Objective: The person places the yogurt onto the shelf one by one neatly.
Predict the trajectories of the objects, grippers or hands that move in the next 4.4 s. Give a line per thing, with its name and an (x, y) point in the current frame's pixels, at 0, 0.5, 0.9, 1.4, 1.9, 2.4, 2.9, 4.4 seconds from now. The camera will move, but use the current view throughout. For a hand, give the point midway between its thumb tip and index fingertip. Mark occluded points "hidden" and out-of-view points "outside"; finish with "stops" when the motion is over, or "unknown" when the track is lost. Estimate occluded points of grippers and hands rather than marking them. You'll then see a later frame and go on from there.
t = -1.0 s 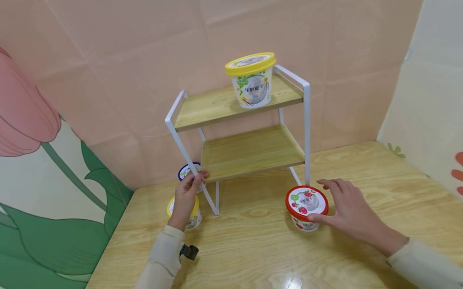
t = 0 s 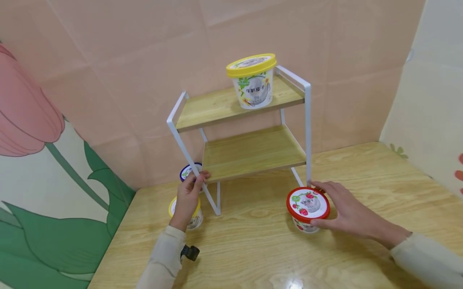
yogurt cup with red lid: (307, 210) (307, 211) (307, 211) (308, 210) (308, 209) (309, 205) (309, 202) (307, 191)
right hand: (319, 202) (318, 208) (318, 206) (319, 206) (320, 204) (320, 201) (320, 197) (320, 186)

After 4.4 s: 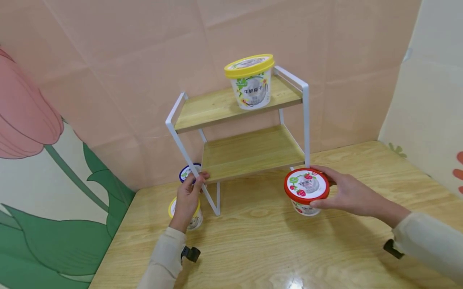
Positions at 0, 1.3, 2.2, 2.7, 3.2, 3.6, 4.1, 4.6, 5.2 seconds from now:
yogurt cup with red lid: (306, 191) (305, 184) (303, 178) (300, 169) (300, 167) (300, 165) (299, 162) stops
right hand: (319, 185) (320, 176) (316, 170) (315, 162) (315, 159) (316, 158) (317, 156) (315, 161) (313, 162)

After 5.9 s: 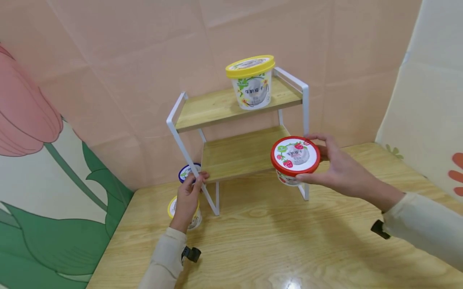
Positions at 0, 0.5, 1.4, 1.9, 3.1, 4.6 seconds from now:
yogurt cup with red lid: (294, 161) (290, 159) (284, 157) (283, 155) (277, 153) (274, 152)
right hand: (309, 158) (306, 155) (299, 154) (297, 152) (290, 148) (290, 144)

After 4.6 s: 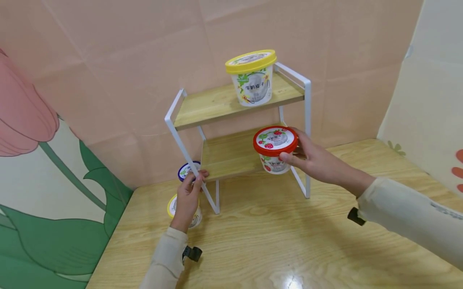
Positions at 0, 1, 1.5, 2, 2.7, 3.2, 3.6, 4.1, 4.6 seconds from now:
yogurt cup with red lid: (276, 149) (274, 148) (272, 147) (269, 145) stops
right hand: (291, 141) (290, 141) (288, 138) (285, 136) (286, 135) (289, 139) (295, 147) (314, 155) (317, 147)

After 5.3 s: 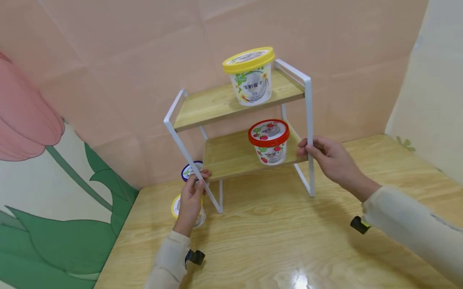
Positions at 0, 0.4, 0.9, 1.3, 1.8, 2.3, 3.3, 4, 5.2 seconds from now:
yogurt cup with yellow lid: (190, 210) (190, 210) (190, 210) (190, 210) (190, 210) (190, 210) (190, 209) (195, 213) (205, 221)
left hand: (214, 178) (212, 176) (211, 179) (209, 183) (199, 196) (189, 200) (191, 206) (199, 210) (209, 218)

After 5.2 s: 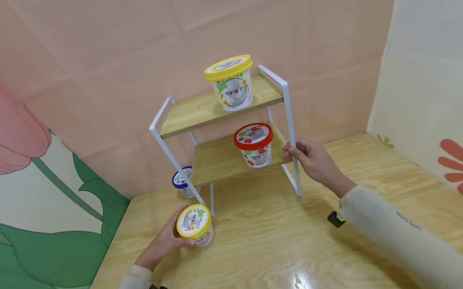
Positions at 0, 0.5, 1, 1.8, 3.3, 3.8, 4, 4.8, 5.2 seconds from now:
yogurt cup with yellow lid: (196, 226) (203, 226) (206, 224) (208, 220) (205, 214) (202, 210) (202, 208) (197, 202) (195, 199)
left hand: (199, 222) (206, 223) (210, 222) (213, 218) (208, 210) (205, 207) (204, 205) (200, 199) (198, 195)

